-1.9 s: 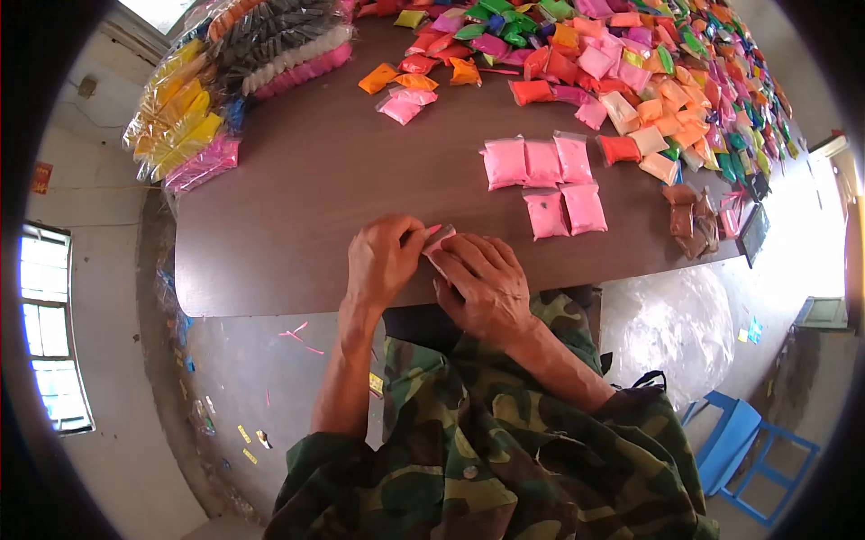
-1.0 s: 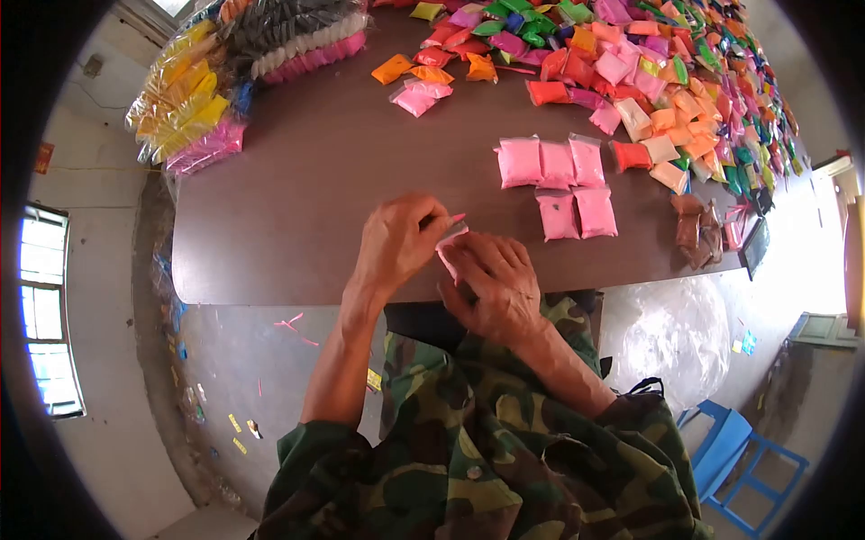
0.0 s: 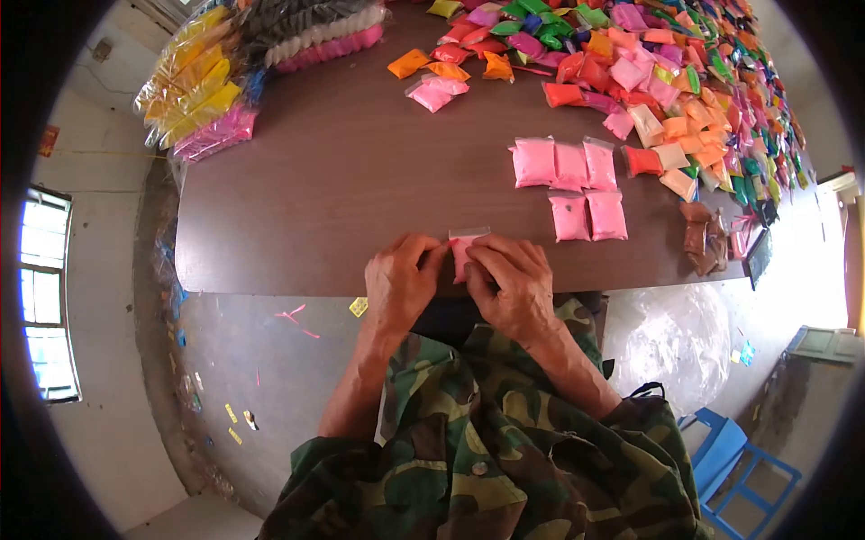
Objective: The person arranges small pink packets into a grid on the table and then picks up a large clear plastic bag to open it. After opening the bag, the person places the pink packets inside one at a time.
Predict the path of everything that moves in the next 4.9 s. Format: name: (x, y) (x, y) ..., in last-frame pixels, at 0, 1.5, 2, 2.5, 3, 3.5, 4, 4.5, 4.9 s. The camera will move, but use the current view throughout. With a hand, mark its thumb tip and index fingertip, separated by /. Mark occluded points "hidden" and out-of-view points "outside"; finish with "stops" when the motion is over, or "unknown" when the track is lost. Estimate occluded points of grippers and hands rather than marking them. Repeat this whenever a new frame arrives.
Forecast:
small pink packet: (466, 254) (468, 255) (462, 258) (462, 253) (461, 254) (459, 253) (459, 249) (476, 249) (564, 214)
thin pink pointed tool: (446, 244) hidden hidden hidden (427, 255) (420, 252) (412, 248) stops
left hand: (439, 250)/(434, 248) (445, 254)/(439, 253) (445, 284)/(441, 280) (443, 280)/(440, 281) (423, 267)/(419, 268) (419, 264)/(412, 267) (406, 257)/(399, 260) (406, 250)/(401, 254) (408, 247)/(402, 255)
right hand: (476, 266)/(477, 255) (478, 265)/(481, 255) (477, 253)/(478, 245) (479, 250)/(484, 254) (479, 248)/(484, 254) (478, 248)/(483, 251) (466, 261)/(476, 246) (488, 273)/(482, 251) (581, 239)/(579, 217)

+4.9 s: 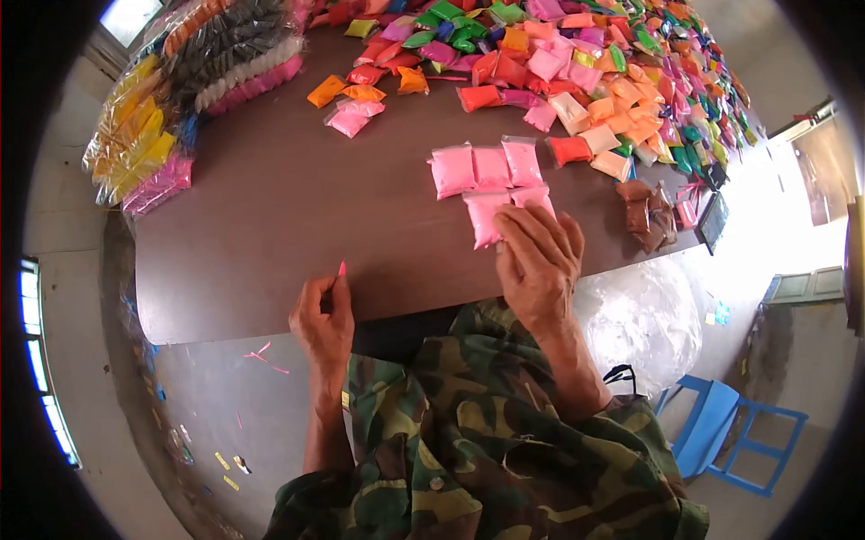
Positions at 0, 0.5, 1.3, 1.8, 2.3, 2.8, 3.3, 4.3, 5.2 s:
small pink packet: (346, 121) (346, 121) (346, 121) (346, 121) (346, 121) (346, 121) (346, 121) (341, 120) (339, 232)
thin pink pointed tool: (342, 270) (341, 270) (341, 270) (342, 270) (334, 269) (330, 269) (333, 269) (330, 270) (297, 215)
left hand: (340, 276)/(336, 284) (339, 278)/(335, 285) (341, 278)/(334, 285) (341, 278)/(336, 283) (331, 276)/(328, 286) (327, 275)/(325, 286) (331, 276)/(326, 284) (330, 280)/(325, 288) (292, 224)/(294, 240)
right hand: (507, 241)/(499, 220) (512, 237)/(510, 215) (525, 249)/(526, 217) (575, 232)/(582, 207) (576, 236)/(579, 211) (572, 237)/(576, 211) (573, 237)/(577, 209) (350, 137)/(344, 106) (342, 257)/(345, 207)

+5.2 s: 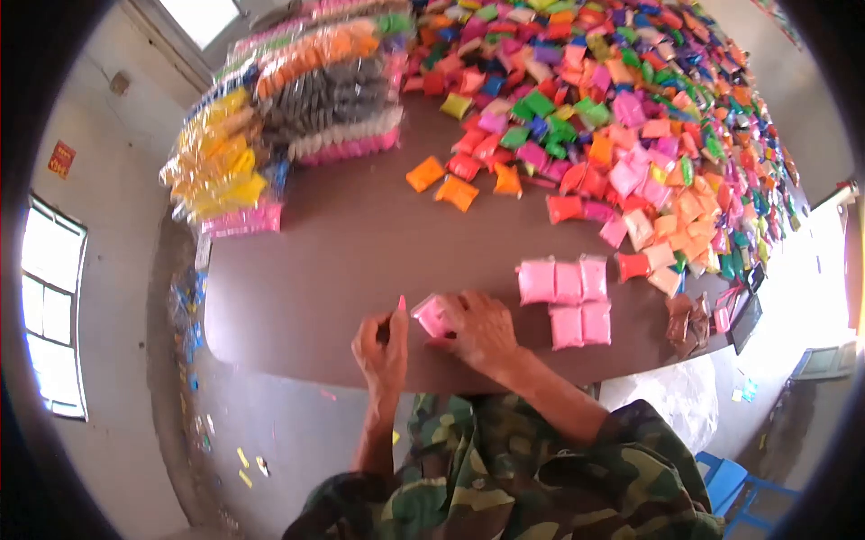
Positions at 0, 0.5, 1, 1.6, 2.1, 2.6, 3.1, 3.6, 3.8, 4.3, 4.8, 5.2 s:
small pink packet: (434, 319) (437, 328) (432, 319) (435, 330) (436, 343) (437, 349) (438, 350) (439, 350) (441, 352) (440, 348) (442, 353) (444, 358)
thin pink pointed tool: (401, 304) (410, 316) hidden hidden hidden (429, 322) hidden hidden hidden hidden (419, 337) (421, 348)
left hand: (398, 312)/(396, 323) (407, 322)/(403, 328) (418, 332)/(415, 331) (418, 337)/(413, 336) (426, 334)/(420, 334) (424, 324)/(414, 329) (416, 353)/(409, 354) (420, 355)/(414, 357) (423, 360)/(416, 362) (428, 361)/(421, 364) (417, 342)/(408, 349) (415, 356)/(410, 358)
right hand: (434, 340)/(443, 300) (463, 307)/(467, 284) (439, 356)/(435, 334) (448, 360)/(438, 347) (454, 371)/(440, 360) (454, 373)/(444, 364) (451, 374)/(444, 367) (450, 375)/(449, 368) (451, 371)/(454, 369) (452, 371)/(454, 368) (449, 370)/(449, 368) (446, 369)/(438, 361)

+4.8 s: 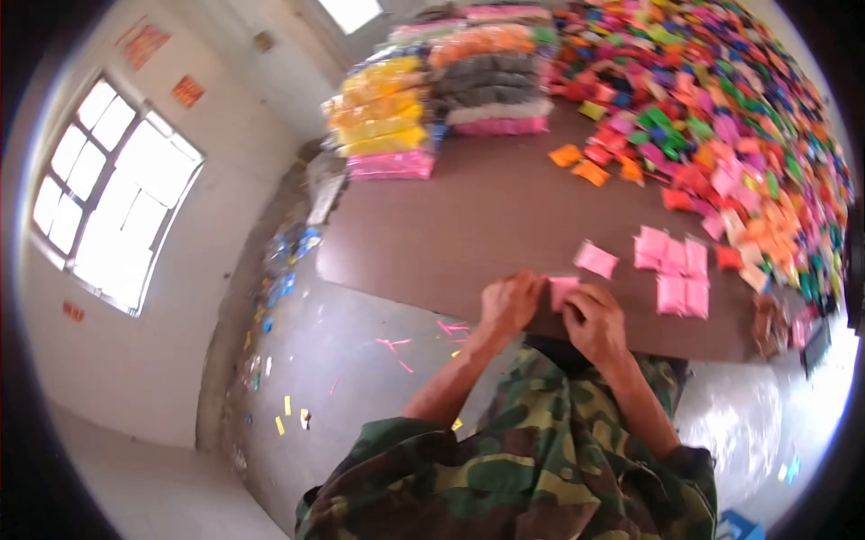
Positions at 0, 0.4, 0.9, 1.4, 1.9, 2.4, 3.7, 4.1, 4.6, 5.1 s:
small pink packet: (562, 292) (566, 294) (568, 303) (562, 300) (560, 298) (561, 296) (560, 305) (562, 305) (565, 308) (629, 295)
thin pink pointed tool: (543, 278) (544, 285) (543, 285) (542, 285) (541, 285) hidden (549, 291) (554, 295) (536, 287) (536, 286)
left hand: (540, 282)/(530, 289) (537, 293)/(531, 294) (549, 300)/(541, 304) (539, 297)/(537, 300) (538, 290)/(531, 294) (540, 296)/(533, 298) (541, 295)/(536, 296) (547, 300)/(545, 301) (529, 294)/(524, 294) (528, 291)/(523, 294)
right hand: (567, 306)/(569, 301) (567, 299)/(563, 287) (572, 305)/(577, 293) (572, 300)/(577, 296) (572, 301)/(581, 300) (571, 301)/(584, 304) (577, 300)/(580, 301) (577, 300)/(579, 302) (582, 304)/(583, 306) (637, 282)/(635, 280)

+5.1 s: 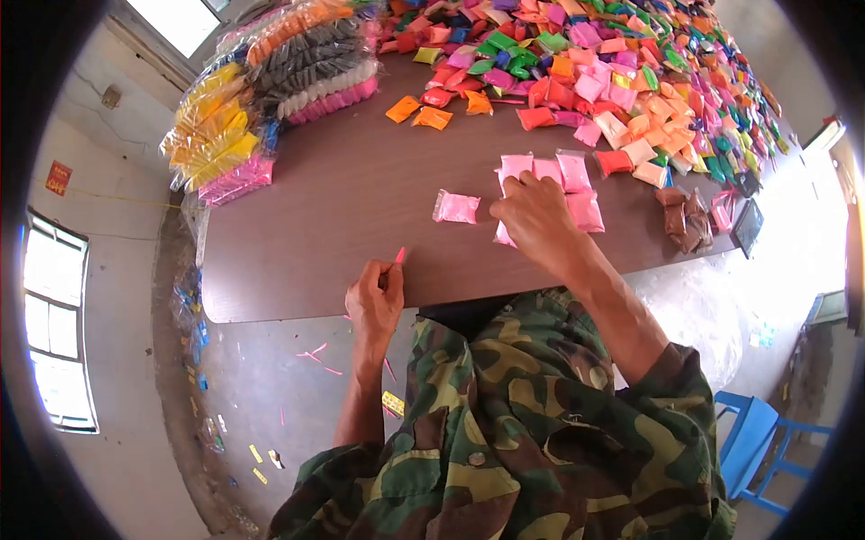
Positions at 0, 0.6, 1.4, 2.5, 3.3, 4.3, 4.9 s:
small pink packet: (507, 232) (518, 213) (522, 222) stops
small pink packet: (457, 208) (457, 208) (449, 206) (437, 274) stops
thin pink pointed tool: (400, 256) (398, 257) (398, 255) (395, 256) (424, 271) (437, 249) hidden
left hand: (393, 266)/(390, 270) (394, 268)/(389, 272) (394, 265)/(390, 273) (393, 266)/(388, 271) (416, 273)/(412, 270) (430, 253)/(419, 257) (425, 276)/(407, 274)
right hand: (508, 218)/(507, 216) (507, 254)/(503, 242) (461, 224)/(452, 212) (439, 285)/(439, 274) (446, 287)/(448, 277) (441, 294)/(439, 283) (432, 290)/(435, 284)

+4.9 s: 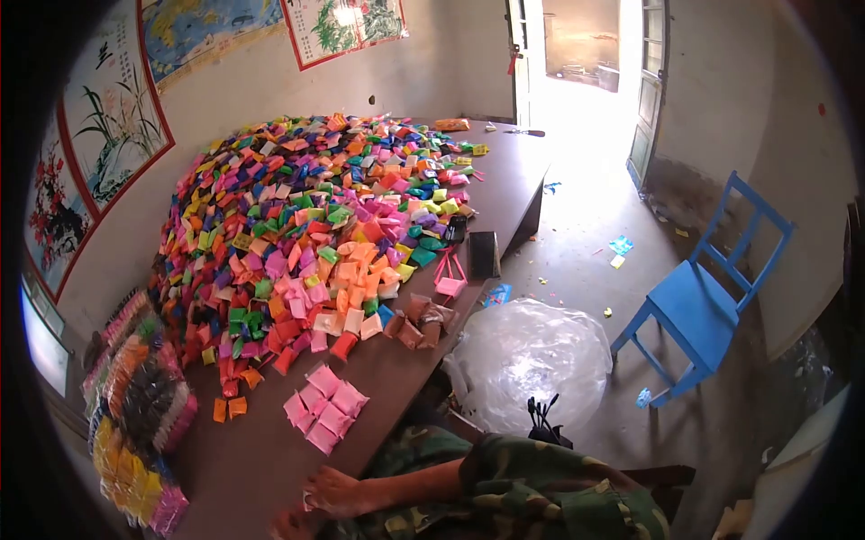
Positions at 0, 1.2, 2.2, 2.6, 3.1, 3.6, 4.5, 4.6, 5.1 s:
small pink packet: (309, 499) (303, 490) (298, 490) (299, 494) (297, 495) stops
thin pink pointed tool: hidden hidden (304, 499) (308, 505) hidden hidden (298, 507) (293, 509) (286, 510)
right hand: (317, 511)/(316, 506) (313, 497)/(309, 491) (307, 496)/(295, 487) (316, 496)/(299, 486) (316, 502)/(300, 488) (317, 505)/(303, 489) (311, 499)/(299, 490) stops

